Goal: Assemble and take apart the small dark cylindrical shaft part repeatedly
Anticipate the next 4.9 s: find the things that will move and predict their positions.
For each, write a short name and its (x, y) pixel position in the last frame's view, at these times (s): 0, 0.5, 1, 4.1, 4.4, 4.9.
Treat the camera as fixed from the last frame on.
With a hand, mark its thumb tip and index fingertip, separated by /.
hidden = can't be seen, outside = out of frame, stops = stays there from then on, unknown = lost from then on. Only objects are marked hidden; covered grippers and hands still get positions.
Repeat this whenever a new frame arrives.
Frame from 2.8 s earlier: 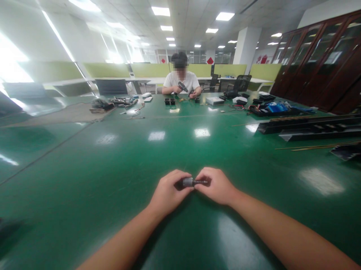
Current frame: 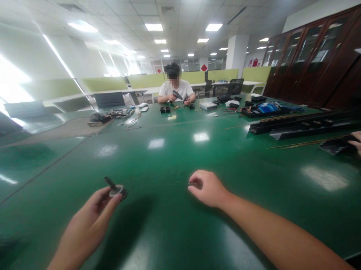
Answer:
right hand: (191, 187)/(191, 185) (189, 190)/(189, 189) (184, 197)/(185, 197) (184, 204)/(182, 198) (192, 183)/(189, 177) (194, 190)/(185, 182)

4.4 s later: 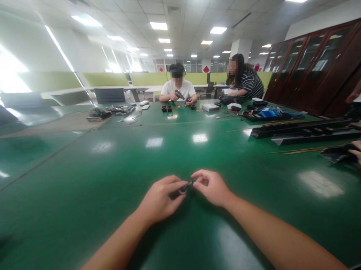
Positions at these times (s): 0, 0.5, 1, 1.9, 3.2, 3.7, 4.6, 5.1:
left hand: (183, 193)/(189, 186) (178, 192)/(182, 188) (179, 190)/(180, 181) (181, 191)/(181, 182) (184, 194)/(185, 186) stops
right hand: (195, 185)/(191, 179) (196, 192)/(187, 183) (194, 195)/(187, 186) (194, 195)/(186, 187) (191, 194)/(186, 188) (191, 194)/(186, 190) (191, 192)/(190, 190) (191, 191)/(190, 191)

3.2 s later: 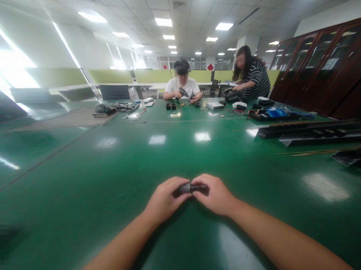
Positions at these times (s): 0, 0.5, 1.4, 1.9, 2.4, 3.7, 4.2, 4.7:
dark metal shaft with grey collar: (187, 188) (187, 189) (184, 188) (184, 189) (184, 196) hidden hidden outside
small dark metal ring: (192, 188) (192, 189) (191, 188) (193, 187) (198, 190) (200, 188) (198, 192) hidden
right hand: (196, 193)/(191, 187) (196, 193)/(192, 189) (196, 191)/(195, 189) (196, 190)/(195, 190) (199, 192)/(198, 192) (199, 193)/(198, 191) (196, 196)/(196, 194) (194, 195)/(193, 194)

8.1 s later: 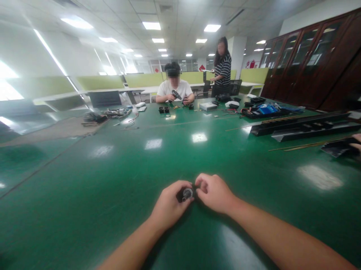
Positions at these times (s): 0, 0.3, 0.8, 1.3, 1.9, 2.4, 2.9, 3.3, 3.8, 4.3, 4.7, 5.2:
right hand: (200, 191)/(197, 188) (200, 191)/(197, 189) (197, 195)/(195, 194) (195, 191)/(193, 193) (197, 191)/(192, 185) (196, 196)/(191, 187) (194, 195)/(191, 190) (195, 195)/(191, 193) stops

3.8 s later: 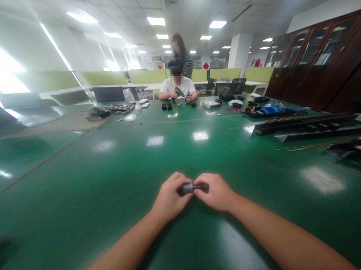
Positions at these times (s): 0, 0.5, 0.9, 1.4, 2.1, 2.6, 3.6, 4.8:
dark metal shaft with grey collar: (189, 188) (189, 188) (188, 187) (188, 188) (187, 187) (184, 185) (182, 183) hidden
small dark metal ring: (194, 187) (194, 187) (193, 187) (194, 187) (194, 186) (196, 185) (198, 183) (199, 181)
left hand: (191, 191)/(193, 186) (191, 190)/(193, 185) (191, 190)/(193, 185) (191, 190)/(192, 185) (190, 189)/(192, 184) (186, 188)/(188, 182) (183, 185)/(185, 179) unknown
right hand: (197, 191)/(194, 189) (198, 191)/(194, 189) (197, 191)/(195, 189) (197, 191)/(195, 189) (197, 189)/(196, 188) (199, 187)/(197, 187) (201, 185)/(200, 185) (198, 184)/(198, 182)

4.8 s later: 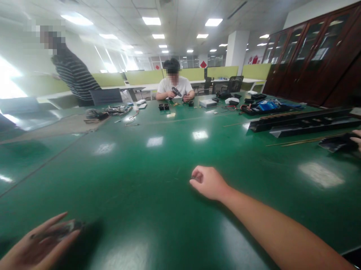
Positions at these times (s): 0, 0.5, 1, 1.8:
right hand: (192, 181)/(193, 179) (193, 182)/(193, 180) (191, 186)/(191, 183) (185, 204)/(185, 196)

